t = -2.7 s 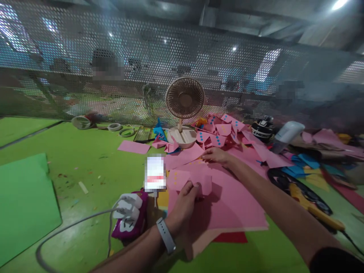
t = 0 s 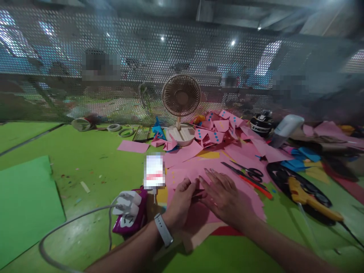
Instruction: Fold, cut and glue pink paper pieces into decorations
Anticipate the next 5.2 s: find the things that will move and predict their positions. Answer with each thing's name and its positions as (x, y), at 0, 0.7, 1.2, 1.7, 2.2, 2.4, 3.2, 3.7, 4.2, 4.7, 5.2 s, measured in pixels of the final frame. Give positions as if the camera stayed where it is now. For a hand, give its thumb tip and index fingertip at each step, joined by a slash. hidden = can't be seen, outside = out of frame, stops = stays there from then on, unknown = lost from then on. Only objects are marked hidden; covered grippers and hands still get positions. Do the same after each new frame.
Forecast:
folded pink paper piece with yellow dots: (188, 177) (188, 177) (188, 177) (188, 176) (188, 177) (189, 176) (195, 176) stops
left hand: (201, 180)/(198, 185) (201, 181)/(201, 186) (203, 180)/(203, 185) (202, 180)/(202, 186) (204, 182)/(204, 183) (205, 183)/(205, 183) (205, 184)/(204, 192) (205, 183)/(205, 193) (207, 184)/(207, 194) (209, 185)/(206, 196) (210, 186)/(207, 197)
right hand: (204, 198)/(200, 179) (205, 197)/(201, 180) (207, 197)/(202, 180) (206, 196)/(202, 178) (203, 197)/(202, 176) (203, 197)/(202, 175) (218, 183)/(212, 173) (212, 187)/(208, 182) (212, 186)/(209, 183) (213, 184)/(210, 185) (211, 185)/(209, 187)

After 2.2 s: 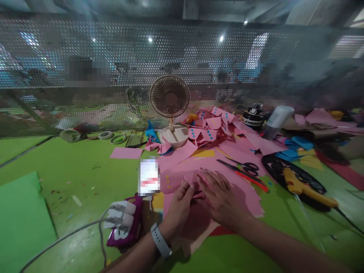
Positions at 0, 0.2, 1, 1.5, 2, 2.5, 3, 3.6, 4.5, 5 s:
folded pink paper piece with yellow dots: (182, 180) (183, 180) (189, 179) (189, 180) (189, 180) (190, 178) (191, 179) (189, 181) (191, 181) (194, 176)
left hand: (198, 185)/(199, 185) (199, 185)/(199, 185) (199, 187)/(199, 195) (200, 185)/(201, 195) (201, 186)/(202, 196) (203, 187)/(202, 198) (204, 188)/(202, 200) (201, 187)/(205, 191) (208, 192)/(207, 198) (211, 195)/(207, 185)
right hand: (199, 199)/(196, 178) (199, 199)/(196, 177) (212, 184)/(206, 174) (207, 188)/(203, 183) (206, 187)/(204, 185) (208, 186)/(205, 186) (206, 187)/(204, 189) (207, 188)/(203, 188) (211, 182)/(208, 184) (212, 178)/(209, 179)

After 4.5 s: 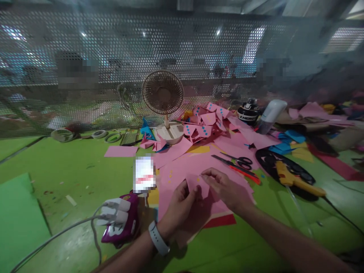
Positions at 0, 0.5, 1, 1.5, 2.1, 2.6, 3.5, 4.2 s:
yellow hot glue gun: (291, 178) (291, 178) (291, 178) (291, 178) (290, 177) (288, 172) (232, 180) hidden
folded pink paper piece with yellow dots: (185, 177) (188, 172) (190, 176) (190, 180) (191, 180) (192, 181) (185, 177) (184, 177)
left hand: (201, 187)/(200, 193) (204, 190)/(200, 180) (199, 186)/(198, 185) (199, 188)/(197, 189) (201, 187)/(199, 189) (201, 188)/(198, 190) (196, 183)/(193, 185) (199, 184)/(196, 186)
right hand: (205, 178)/(202, 179) (205, 173)/(203, 174) (206, 173)/(204, 176) (235, 156)/(228, 153) (300, 182)/(290, 169) (297, 180)/(288, 165) (225, 194)/(222, 187) unknown

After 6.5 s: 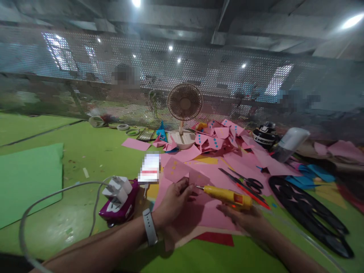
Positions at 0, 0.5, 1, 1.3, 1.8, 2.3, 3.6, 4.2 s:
yellow hot glue gun: (233, 197) (271, 186) (299, 203) stops
folded pink paper piece with yellow dots: (185, 172) (188, 175) (189, 176) (189, 178) (189, 178) (189, 177) (182, 173) (180, 172)
left hand: (198, 186)/(198, 190) (198, 183)/(195, 186) (199, 185)/(195, 189) (198, 185)/(192, 191) (196, 185)/(193, 193) (197, 185)/(195, 193) (192, 178)/(185, 184) (190, 176)/(185, 182)
right hand: (222, 203)/(219, 201) (271, 193)/(269, 181) (305, 208)/(298, 198) (246, 176)/(241, 178) (193, 164)/(194, 162) (192, 160)/(192, 157) (204, 176)/(205, 176) (211, 188)/(209, 190)

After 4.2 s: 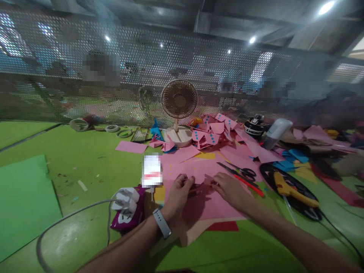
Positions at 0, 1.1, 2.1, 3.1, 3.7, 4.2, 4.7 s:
left hand: (197, 177)/(192, 182) (198, 178)/(191, 185) (203, 182)/(199, 185) (204, 182)/(199, 190) (200, 179)/(198, 186) stops
right hand: (214, 183)/(212, 185) (215, 188)/(211, 190) (203, 181)/(201, 184) (207, 174)/(209, 182) (208, 179)/(205, 180) (205, 180)/(203, 180) (204, 180)/(202, 181)

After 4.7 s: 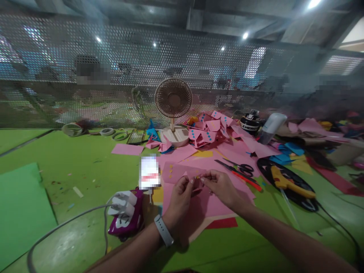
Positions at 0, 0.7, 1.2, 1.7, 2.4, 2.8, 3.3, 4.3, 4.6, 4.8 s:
right hand: (202, 179)/(200, 180) (203, 179)/(200, 183) (202, 180)/(200, 181) (203, 180)/(201, 182) (203, 180)/(201, 183) (203, 181)/(202, 183) (204, 180)/(203, 182) (204, 181)/(202, 184) (206, 180)/(206, 183) (210, 174)/(209, 171)

